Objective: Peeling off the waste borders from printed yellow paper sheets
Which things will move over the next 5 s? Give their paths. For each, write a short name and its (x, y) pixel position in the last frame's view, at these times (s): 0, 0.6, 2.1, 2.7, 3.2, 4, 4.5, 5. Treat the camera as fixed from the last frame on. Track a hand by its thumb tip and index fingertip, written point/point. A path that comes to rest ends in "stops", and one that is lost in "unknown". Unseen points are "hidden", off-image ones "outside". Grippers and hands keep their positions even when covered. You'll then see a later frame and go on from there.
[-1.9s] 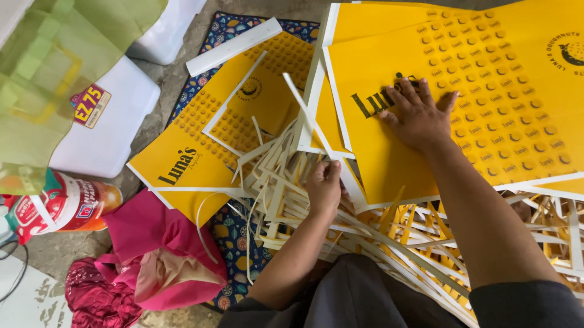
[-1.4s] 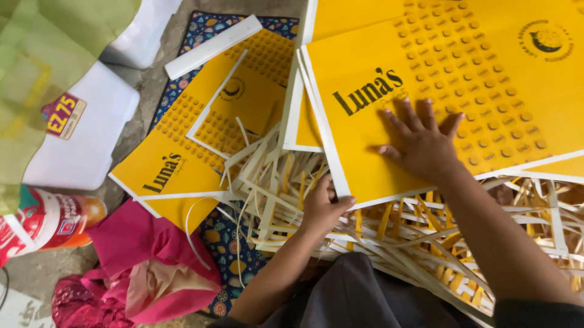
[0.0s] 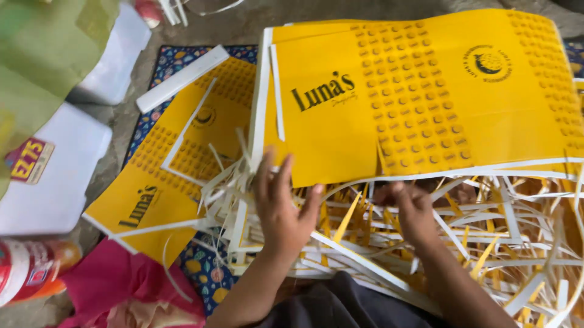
yellow printed Luna's paper sheet: (429, 100) (432, 94) (423, 114) (374, 117) (373, 112) (376, 91) (373, 90) (382, 95)
white paper border strip: (392, 179) (398, 187) (433, 214) (458, 219) (449, 232) (451, 249) (455, 257) (428, 229)
left hand: (322, 183)/(291, 154) (391, 111)/(377, 89) (455, 117)/(440, 88) (490, 119)/(475, 88) (489, 120)/(477, 92) (502, 131)/(480, 93) (497, 133)/(478, 94) (466, 166)/(466, 124)
right hand: (394, 183)/(376, 193) (396, 180)/(382, 198) (442, 214)/(414, 222) (464, 216)/(448, 226) (446, 225)/(431, 238) (459, 245)/(444, 253) (464, 252)/(450, 257) (479, 242)/(448, 235)

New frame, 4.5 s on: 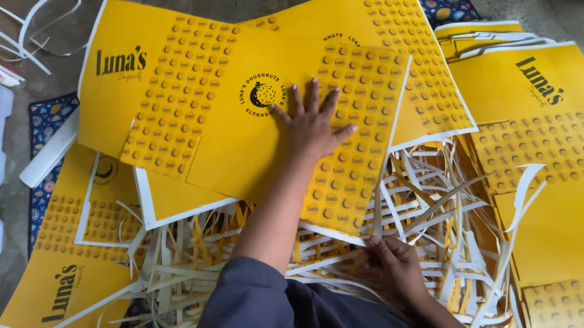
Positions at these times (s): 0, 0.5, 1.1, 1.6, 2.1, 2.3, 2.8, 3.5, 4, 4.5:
yellow printed Luna's paper sheet: (232, 109) (232, 116) (233, 119) (237, 120) (238, 122) (238, 121) (241, 119) (239, 111) (238, 113) (238, 116)
white paper border strip: (372, 242) (341, 224) (350, 223) (368, 195) (367, 220) (372, 201) (394, 202) (320, 327) stops
left hand: (357, 124)/(335, 85) (337, 167)/(331, 120) (357, 133)/(338, 97) (355, 154)/(342, 114) (351, 161)/(346, 114) (351, 160)/(345, 114) (353, 160)/(345, 118) (295, 268)/(308, 218) (291, 274)/(301, 233) (299, 280)/(306, 239)
right hand: (373, 240)/(364, 247) (379, 229)/(358, 225) (356, 208)/(353, 220) (379, 188)/(367, 193) (377, 207)/(375, 225) (388, 205)/(374, 208) (406, 182)/(400, 195) (371, 231)/(356, 233) (351, 239)/(363, 200) (357, 234)/(355, 209)

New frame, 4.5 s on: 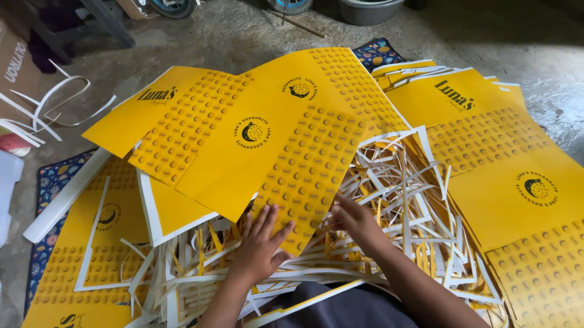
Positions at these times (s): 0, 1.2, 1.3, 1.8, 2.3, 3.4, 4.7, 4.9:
yellow printed Luna's paper sheet: (230, 143) (507, 188) (503, 191) (514, 192) (514, 192) (514, 192) hidden hidden
yellow printed Luna's paper sheet: (274, 82) (274, 82) (274, 82) (274, 82) (274, 82) (266, 114) (276, 122) (268, 125)
left hand: (294, 254)/(295, 220) (387, 219)/(399, 193) (385, 217)/(394, 192) (329, 194)/(320, 163) (251, 209)/(232, 180) (193, 217)/(193, 196) (186, 213)/(176, 198) (129, 198)/(122, 198)
right hand: (334, 208)/(332, 193) (582, 318)/outside (575, 320)/(575, 321) (546, 256)/(575, 253) (475, 205)/(487, 187) (280, 181)/(266, 174) (319, 187)/(310, 176) (283, 172)/(275, 164)

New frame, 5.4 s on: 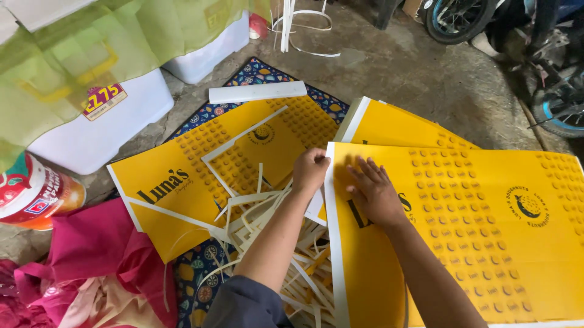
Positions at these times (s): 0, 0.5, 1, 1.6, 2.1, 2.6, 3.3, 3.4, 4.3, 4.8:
yellow printed Luna's paper sheet: (488, 228) (489, 222) (495, 235) (500, 242) (508, 250) (511, 246) (514, 247) (515, 247) (524, 245) (523, 231)
white paper border strip: (330, 196) (329, 193) (331, 198) (327, 231) (325, 239) (327, 254) (324, 285) (324, 285) (328, 258) (335, 248)
left hand: (329, 159)/(327, 154) (324, 155)/(325, 157) (321, 147)/(311, 145) (333, 225)/(329, 231) (321, 232)/(321, 245) (334, 259)/(333, 267) (336, 301)/(328, 279) (337, 298)/(329, 276) (335, 262)/(330, 259) (337, 248)/(335, 249)
right hand: (348, 186)/(347, 167) (334, 184)/(337, 163) (348, 174)/(352, 158) (363, 223)/(367, 201) (363, 222)/(370, 201) (367, 215)/(371, 195) (396, 244)/(403, 220) (395, 242)/(402, 218) (376, 231)/(386, 208) (359, 219)/(367, 197)

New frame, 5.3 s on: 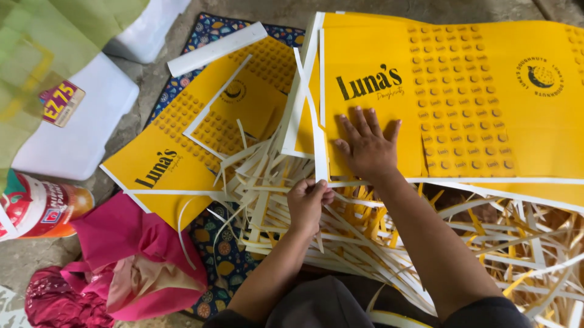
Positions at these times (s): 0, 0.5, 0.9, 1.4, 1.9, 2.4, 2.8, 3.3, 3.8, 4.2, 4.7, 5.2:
yellow printed Luna's paper sheet: (500, 98) (510, 125) (510, 125) (506, 127) (472, 137) (477, 138) (478, 138) (441, 146) (445, 143) (413, 117) (405, 112) (409, 108)
white paper border strip: (323, 180) (405, 208) (405, 208) (454, 210) (466, 226) (459, 226) (457, 236) (511, 266) (507, 280) (538, 285) (521, 278) (518, 286)
left hand: (323, 181)/(322, 183) (296, 195)/(272, 172) (424, 144)/(425, 124) (449, 153)/(445, 128) (407, 157)/(407, 136) (495, 152)/(484, 119) (494, 151)/(484, 119) (445, 154)/(451, 126) (546, 181)/(525, 138) (481, 159)/(472, 118) (463, 155)/(460, 115) (463, 156)/(461, 116)
right hand: (335, 140)/(340, 117) (331, 176)/(335, 166) (454, 222)/(433, 220) (442, 208)/(434, 217) (449, 223)/(439, 230) (444, 225)/(432, 227) (441, 234)/(437, 251) (493, 262)/(480, 266) (481, 273)/(463, 269) (508, 283)/(499, 283) (496, 275)/(474, 274) (492, 285)/(478, 295)

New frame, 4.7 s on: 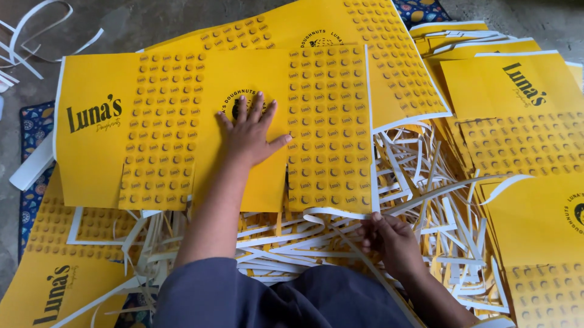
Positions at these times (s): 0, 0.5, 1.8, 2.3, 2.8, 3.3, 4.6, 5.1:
yellow printed Luna's paper sheet: (208, 129) (207, 125) (205, 118) (203, 116) (211, 116) (212, 114) (251, 114) (286, 105)
white paper border strip: (376, 216) (375, 226) (334, 213) (344, 210) (360, 178) (372, 166) (293, 257) hidden
left hand: (290, 134)/(274, 99) (290, 136)/(275, 100) (284, 137)/(274, 103) (283, 140)/(276, 105) (283, 143)/(278, 107) (285, 143)/(279, 108) (334, 181)/(318, 127) (326, 190)/(346, 157)
right hand: (375, 215)/(362, 223) (375, 226)/(370, 241) (348, 208)/(337, 212) (347, 205)/(347, 214) (360, 178)/(358, 189) (375, 165)/(368, 175) (408, 187)/(405, 175) (439, 148)/(442, 145)

